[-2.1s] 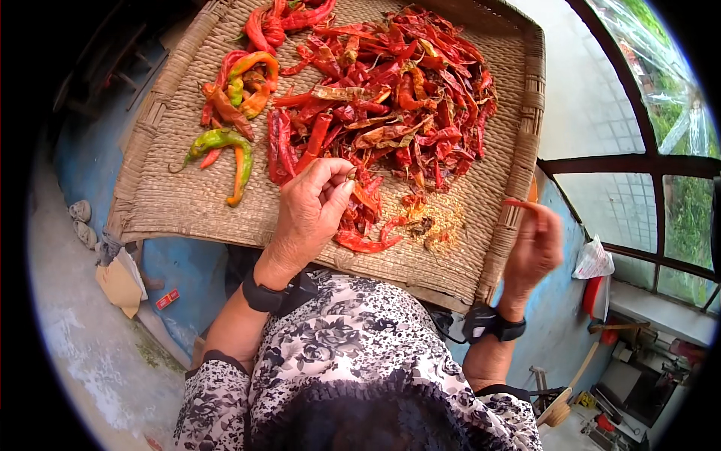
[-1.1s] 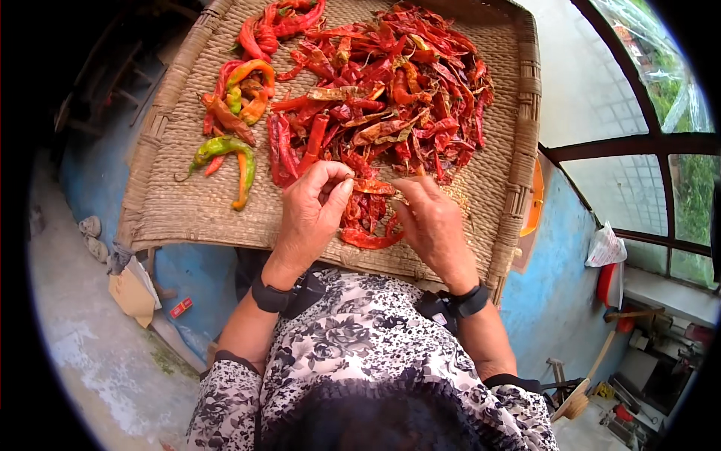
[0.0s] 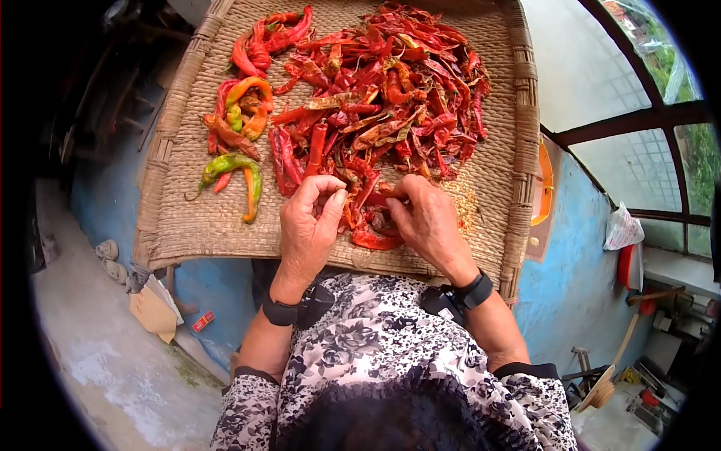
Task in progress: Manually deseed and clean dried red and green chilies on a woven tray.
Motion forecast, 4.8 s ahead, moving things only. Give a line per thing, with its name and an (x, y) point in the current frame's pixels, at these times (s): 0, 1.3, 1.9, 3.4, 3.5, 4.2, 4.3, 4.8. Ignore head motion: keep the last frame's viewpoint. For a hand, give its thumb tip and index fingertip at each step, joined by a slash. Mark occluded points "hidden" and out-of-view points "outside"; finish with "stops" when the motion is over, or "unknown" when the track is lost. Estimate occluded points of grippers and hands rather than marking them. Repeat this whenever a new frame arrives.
wrinkled orange-red dried chili: (381, 196) (484, 195) (577, 176) hidden hidden hidden hidden hidden
dark red dried chili: hidden (468, 172) (471, 195) (468, 185) (467, 185) hidden hidden hidden
curved bright red chili: (375, 241) (375, 241) (375, 241) (400, 217) (400, 215) (414, 207) (402, 208) hidden
left hand: (341, 191)/(339, 187) (354, 192)/(355, 188) (351, 197)/(351, 192) (373, 224)/(377, 210) (374, 219)/(376, 207) (389, 216)/(388, 208) (390, 221)/(391, 211) (366, 204)/(366, 194)
right hand: (392, 201)/(401, 195) (520, 186)/(518, 172) (598, 181)/(594, 173) (465, 192)/(475, 174) (464, 191)/(474, 173) (456, 207)/(454, 187) (418, 225)/(415, 208) (539, 183)/(543, 168)

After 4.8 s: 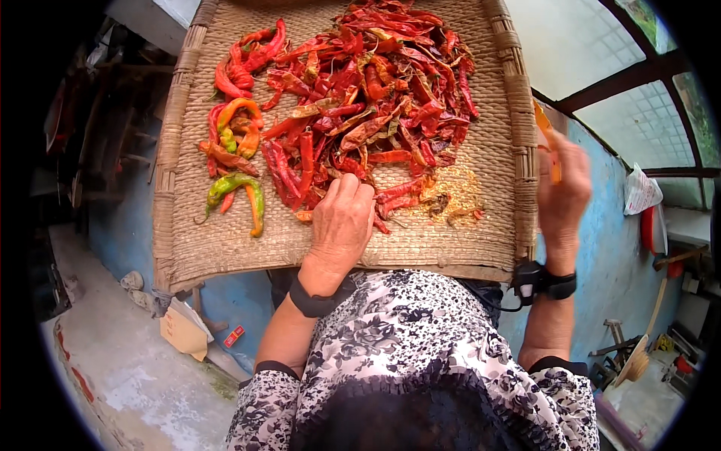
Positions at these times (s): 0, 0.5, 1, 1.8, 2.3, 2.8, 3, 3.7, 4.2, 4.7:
broad red dried chili: hidden hidden hidden (423, 154) (567, 149) hidden hidden hidden hidden hidden
flat scarlet dried chili: hidden hidden hidden hidden (435, 154) (446, 152) (552, 133) hidden hidden hidden
curved orange-red chili: hidden hidden hidden hidden (462, 167) (462, 167) (462, 167) (487, 142) hidden hidden
crumpled crimson dried chili: hidden hidden hidden hidden hidden hidden hidden (446, 137) (449, 140) (480, 156)
thin tan dried chili: hidden hidden hidden hidden (409, 182) (409, 182) (409, 182) (409, 182) (410, 174) (411, 164)
left hand: (370, 202)/(369, 192) (383, 207)/(383, 197) (346, 111)/(331, 85) (390, 221)/(402, 208) (340, 194)/(353, 171) (411, 215)/(421, 184) (403, 198)/(416, 179) (357, 169)/(368, 141) (391, 136)/(396, 123) (398, 150)/(389, 135)
right hand: (541, 155)/(543, 138) (410, 209)/(413, 198) (558, 153)/(562, 139) (422, 171)/(430, 154) (560, 144)/(568, 132) (458, 169)/(461, 162) (545, 146)/(548, 140) (490, 156)/(495, 151) (468, 148)/(461, 136) (490, 154)/(485, 156)

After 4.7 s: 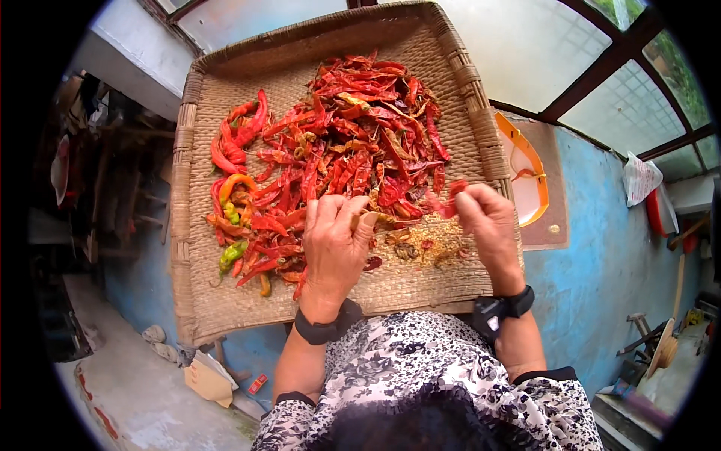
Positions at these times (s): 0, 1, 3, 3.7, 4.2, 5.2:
thin tan dried chili: (389, 219) (533, 135) hidden hidden hidden hidden
brownish dried chili piece: hidden hidden hidden (400, 253) (501, 175) hidden
left hand: (373, 210)/(365, 197) (382, 223)/(384, 209) (391, 217)/(394, 212) (387, 236)/(385, 232) (397, 249)/(396, 240) (439, 255)/(430, 250)
right hand: (462, 194)/(458, 196) (525, 167)/(510, 166) (418, 219)/(421, 204) (454, 207)/(460, 189) (505, 179)/(504, 173) (506, 193)/(515, 174)

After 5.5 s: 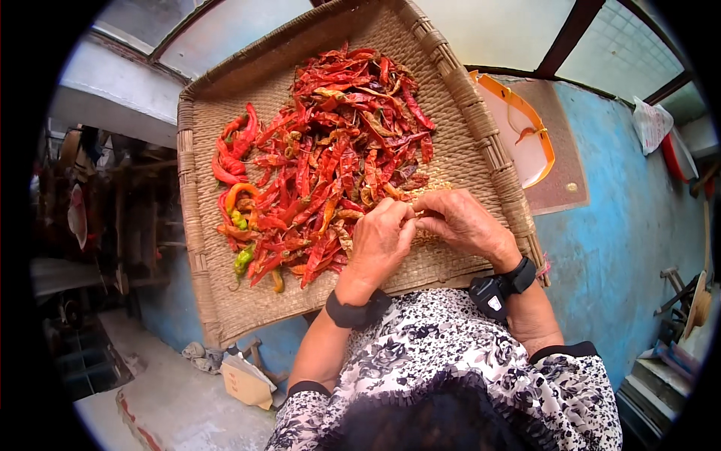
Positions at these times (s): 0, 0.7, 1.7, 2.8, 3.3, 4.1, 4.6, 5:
short red dried chili: hidden (390, 186) (388, 196) (416, 163) hidden hidden hidden hidden
left hand: (410, 218)/(407, 215) (387, 207)/(382, 194) (384, 207)/(380, 191) (382, 181)/(375, 173) (387, 194)/(386, 192) (390, 183)/(384, 174) (398, 174)/(393, 167) (393, 183)/(389, 178)
right hand: (424, 218)/(424, 203) (411, 197)/(411, 186) (396, 206)/(401, 201) (418, 182)/(417, 185) (404, 189)/(401, 186) (428, 173)/(421, 165) (477, 138)/(462, 141) (418, 180)/(415, 172)

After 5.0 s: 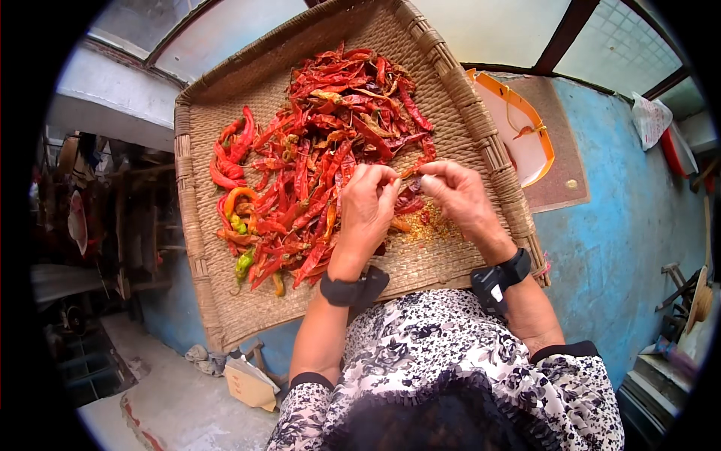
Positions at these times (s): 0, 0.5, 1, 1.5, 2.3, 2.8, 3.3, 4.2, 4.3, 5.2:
bent orange-red dried chili: (419, 163) (492, 130) hidden hidden hidden hidden hidden hidden hidden hidden
red dried chili fragment: hidden hidden hidden hidden hidden (415, 206) (418, 202) (425, 195) (426, 195) (512, 120)
left hand: (395, 183)/(391, 179) (401, 179)/(396, 168) (408, 200)/(404, 194) (403, 202)/(396, 191) (418, 187)/(417, 176) (387, 193)/(390, 185) (385, 205)/(387, 199) (411, 200)/(408, 197) (414, 200)/(411, 197) (362, 184)/(351, 180)
right hand: (420, 180)/(417, 172) (477, 141)/(462, 141) (414, 187)/(414, 190) (501, 130)/(486, 127) (466, 152)/(456, 149) (457, 151)/(450, 150) (405, 214)/(406, 201) (453, 161)/(445, 158) (453, 161)/(444, 159) (501, 125)/(480, 122)

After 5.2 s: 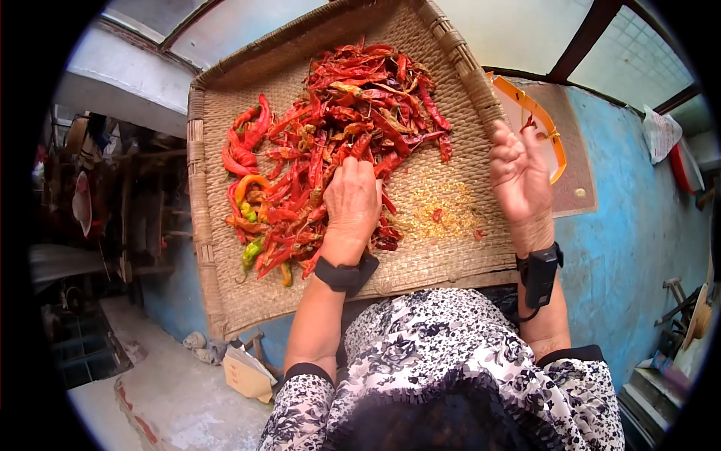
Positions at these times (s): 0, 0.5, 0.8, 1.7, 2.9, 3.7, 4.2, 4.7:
pile of dried red chilies: (347, 138) (347, 138) (347, 138) (351, 154) (339, 169) stops
long red dried chili: (360, 149) (401, 193) (429, 174) hidden hidden hidden hidden hidden
pointed orange-red dried chili: hidden hidden hidden hidden (380, 169) (374, 160) (479, 141) hidden
left hand: (378, 177)/(367, 173) (408, 193)/(409, 191) (435, 185)/(437, 179) (401, 127)/(397, 109) (391, 183)/(373, 145) (378, 179)/(364, 164) (432, 165)/(430, 157) (434, 148)/(427, 144)
right hand: (519, 128)/(498, 124) (413, 205)/(409, 202) (432, 188)/(431, 198) (473, 159)/(463, 158) (479, 155)/(470, 140) (518, 138)/(497, 136) (462, 170)/(455, 178) (470, 162)/(464, 151)

